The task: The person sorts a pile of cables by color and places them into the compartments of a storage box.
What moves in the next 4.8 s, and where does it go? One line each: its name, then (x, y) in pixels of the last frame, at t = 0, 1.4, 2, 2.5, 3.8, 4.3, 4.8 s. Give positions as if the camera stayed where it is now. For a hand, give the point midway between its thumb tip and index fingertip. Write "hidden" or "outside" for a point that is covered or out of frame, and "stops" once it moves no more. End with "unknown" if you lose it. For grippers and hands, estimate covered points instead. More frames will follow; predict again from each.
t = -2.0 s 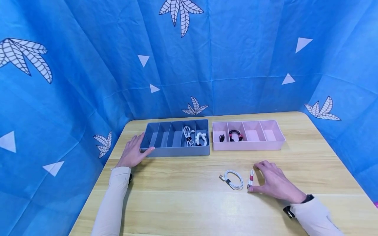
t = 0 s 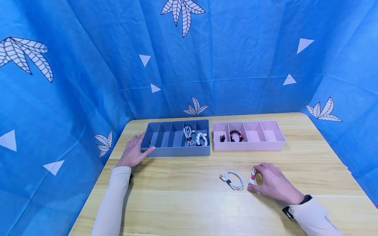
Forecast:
small white cable with red tie: (253, 178) (248, 170) (245, 165) (241, 161) (230, 150) (226, 147) (222, 145)
right hand: (249, 181) (245, 176) (242, 172) (238, 167) (227, 155) (223, 149) (219, 146)

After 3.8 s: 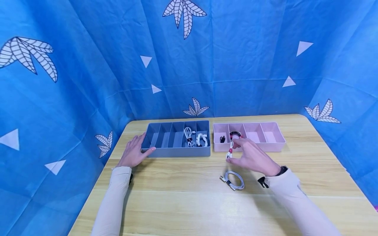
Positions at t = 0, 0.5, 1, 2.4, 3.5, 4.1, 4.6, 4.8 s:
small white cable with red tie: (230, 150) (227, 147) (222, 145) (207, 137) (195, 132) (189, 130) (186, 129) (184, 129)
right hand: (227, 155) (223, 149) (219, 146) (204, 142) (192, 136) (185, 130) (181, 130) (179, 133)

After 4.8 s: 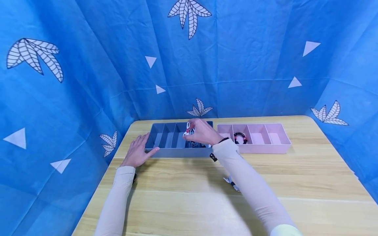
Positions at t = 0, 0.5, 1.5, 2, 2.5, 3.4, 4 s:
small white cable with red tie: (188, 130) (186, 131) (183, 133) (183, 134) (182, 143) stops
right hand: (183, 134) (181, 136) (179, 137) (178, 136) (179, 133) (186, 132) (194, 135)

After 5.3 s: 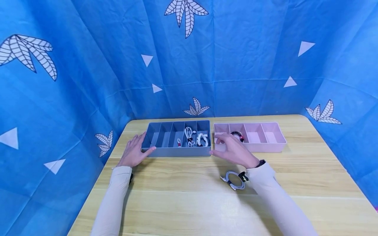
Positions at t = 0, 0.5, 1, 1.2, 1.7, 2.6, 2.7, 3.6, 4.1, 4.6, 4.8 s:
right hand: (210, 145) (218, 150) (224, 154) (226, 155) (230, 160) (236, 170) (236, 172) (235, 179) (232, 183) stops

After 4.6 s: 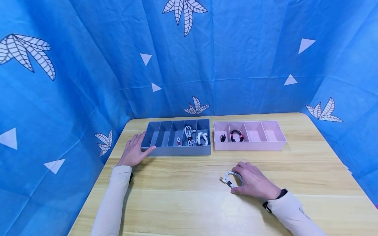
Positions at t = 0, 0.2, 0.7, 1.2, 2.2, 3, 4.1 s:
coiled white cable with black tie: (233, 180) (233, 180) (234, 181) (235, 180) (232, 170) (230, 165) (224, 157)
right hand: (230, 183) (230, 183) (232, 183) (233, 182) (231, 172) (229, 167) (222, 159)

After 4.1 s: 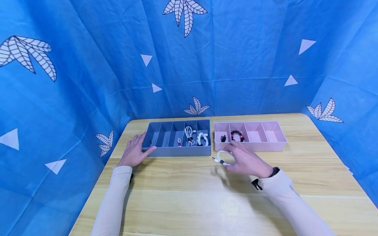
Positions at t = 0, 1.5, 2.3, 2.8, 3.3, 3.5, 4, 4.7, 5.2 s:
coiled white cable with black tie: (224, 158) (216, 149) (211, 144) (207, 142) (201, 140) (200, 138) (196, 136) (190, 132) (186, 130)
right hand: (222, 159) (213, 151) (209, 147) (205, 144) (200, 141) (198, 140) (195, 136) (189, 134) (183, 131)

